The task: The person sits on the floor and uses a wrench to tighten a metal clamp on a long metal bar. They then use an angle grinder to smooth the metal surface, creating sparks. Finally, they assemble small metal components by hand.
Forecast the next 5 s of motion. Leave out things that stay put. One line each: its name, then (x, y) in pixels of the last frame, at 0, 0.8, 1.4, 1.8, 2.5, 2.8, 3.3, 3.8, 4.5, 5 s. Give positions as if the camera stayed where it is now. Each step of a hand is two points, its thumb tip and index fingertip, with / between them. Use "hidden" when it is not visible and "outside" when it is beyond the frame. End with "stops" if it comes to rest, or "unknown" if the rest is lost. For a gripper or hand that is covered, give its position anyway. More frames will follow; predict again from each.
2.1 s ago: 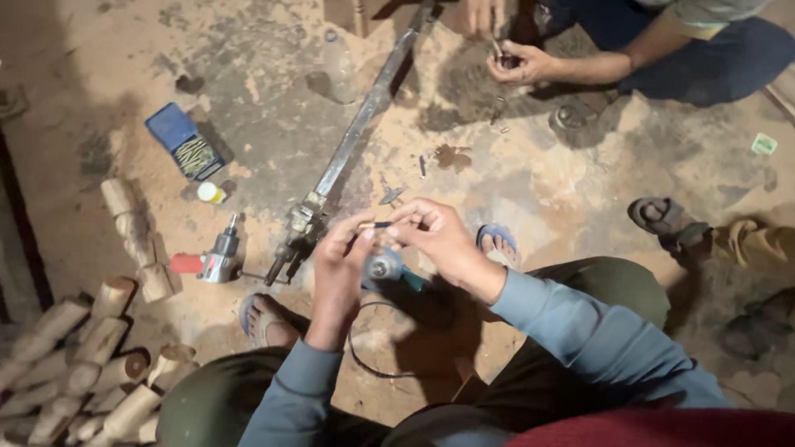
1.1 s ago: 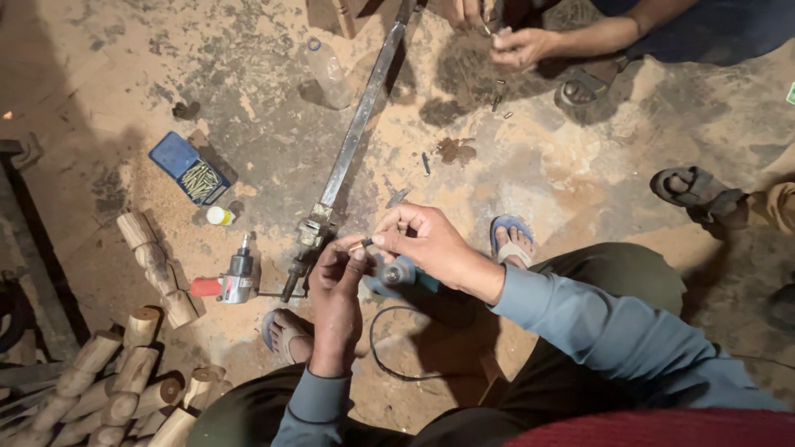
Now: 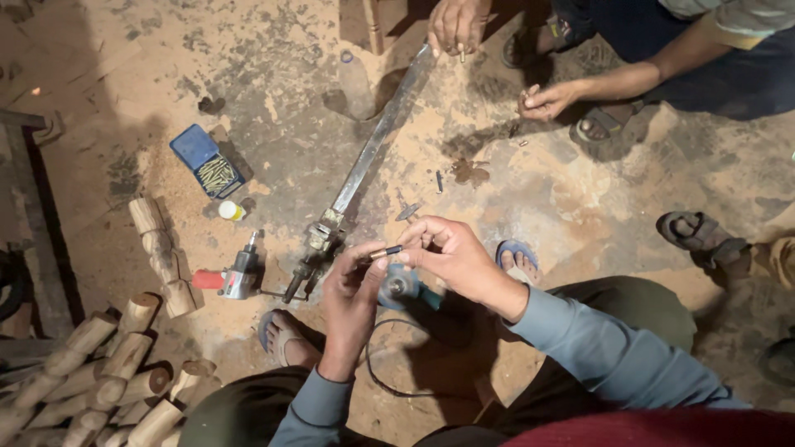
small black and brass cylindrical part: (389, 251) (394, 256) (482, 140) (543, 205) (542, 200) (523, 240) hidden hidden (489, 177) (489, 190)
left hand: (383, 263)/(381, 246) (390, 267)/(387, 254) (397, 284)/(369, 241) (372, 300)/(352, 271) (376, 305)/(367, 299) (370, 320)/(364, 332) (369, 311)/(365, 320) (376, 306)/(371, 302) (385, 288)/(383, 288) (393, 293)/(390, 297)
right hand: (404, 255)/(403, 247) (405, 260)/(403, 250) (508, 136)/(508, 141) (538, 202)/(543, 204) (533, 201)/(542, 188) (516, 240)/(517, 234) (506, 197)/(503, 192) (512, 147)/(505, 136) (495, 172)/(489, 170) (501, 188)/(486, 181)

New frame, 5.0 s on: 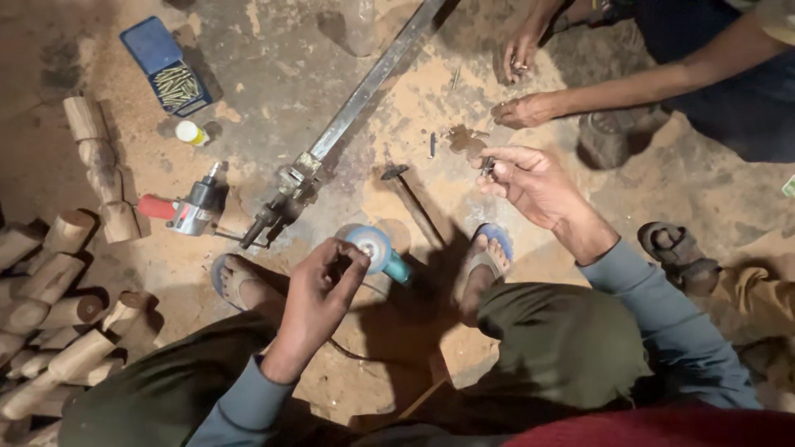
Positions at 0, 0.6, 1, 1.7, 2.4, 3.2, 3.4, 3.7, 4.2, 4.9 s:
small black and brass cylindrical part: (487, 166) (515, 182) (660, 200) hidden hidden (597, 169) (605, 181) (531, 247) (419, 348) (420, 355)
left hand: (363, 263)/(358, 267) (360, 264)/(355, 266) (313, 265)/(283, 292) (370, 296)/(360, 276) (379, 336)/(379, 295) (391, 332)/(398, 287) (393, 332)/(401, 292) (435, 299)/(455, 307) (422, 325)/(430, 330) (424, 333)/(428, 338)
right hand: (501, 167)/(486, 155) (525, 189)/(511, 163) (655, 208)/(661, 198) (590, 158)/(591, 137) (599, 155)/(607, 149) (607, 175)/(607, 168) (614, 181)/(614, 181) (459, 341)/(466, 336) (453, 360)/(442, 351) (439, 359)/(440, 341)

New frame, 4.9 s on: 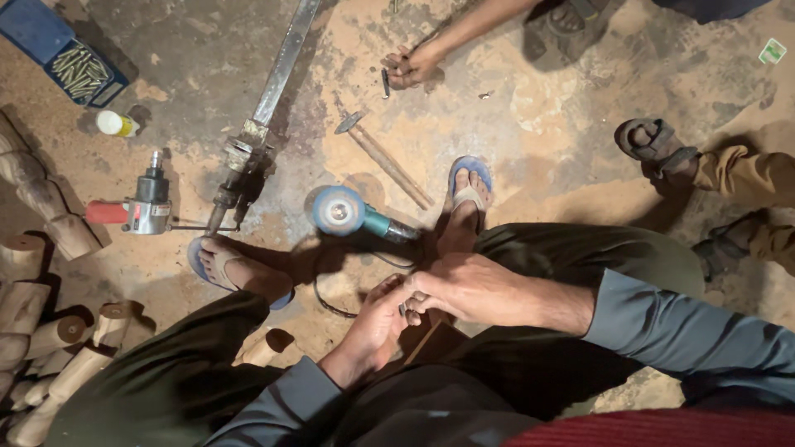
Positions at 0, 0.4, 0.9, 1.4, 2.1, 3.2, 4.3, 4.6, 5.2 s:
small black and brass cylindrical part: (407, 305) (402, 307) hidden hidden (392, 239) (392, 234) hidden hidden hidden
left hand: (409, 283)/(414, 286) (410, 285)/(415, 282) (419, 280)/(417, 269) (398, 254)/(401, 249) (376, 241)/(378, 217) (380, 245)/(383, 227) (408, 270)/(401, 292) (424, 282)/(418, 292) (395, 278)/(392, 287)
right hand: (425, 307)/(422, 289) (423, 290)/(423, 278) (421, 283)/(421, 273) (401, 289)/(396, 248) (399, 258)/(392, 234) (397, 239)/(384, 231) (490, 15)/outside (498, 1)/outside (393, 104)/(395, 97)

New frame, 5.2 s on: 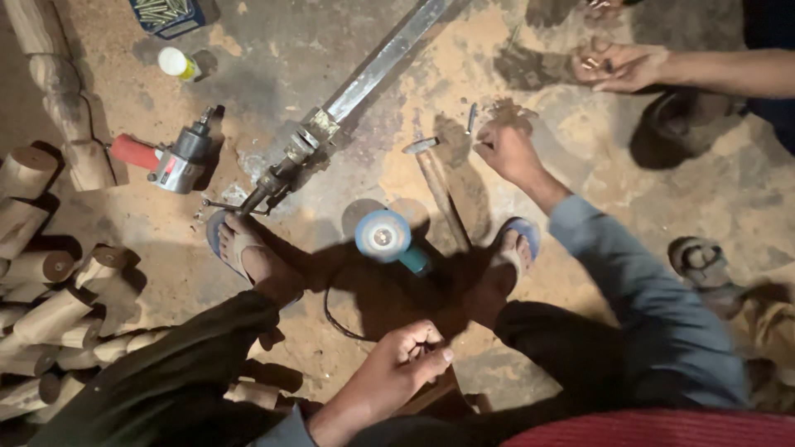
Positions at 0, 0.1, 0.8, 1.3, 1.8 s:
short dark steel pin: (471, 118) (471, 118) (486, 175) (498, 220) hidden
left hand: (450, 354)/(441, 361) (445, 351)/(434, 358) (421, 341)/(419, 335) (175, 270)/(171, 262) (238, 247)/(249, 237)
right hand: (477, 144)/(481, 137) (470, 124)/(473, 113) (484, 200)/(493, 195) (498, 196)/(498, 190) (484, 56)/(491, 51)

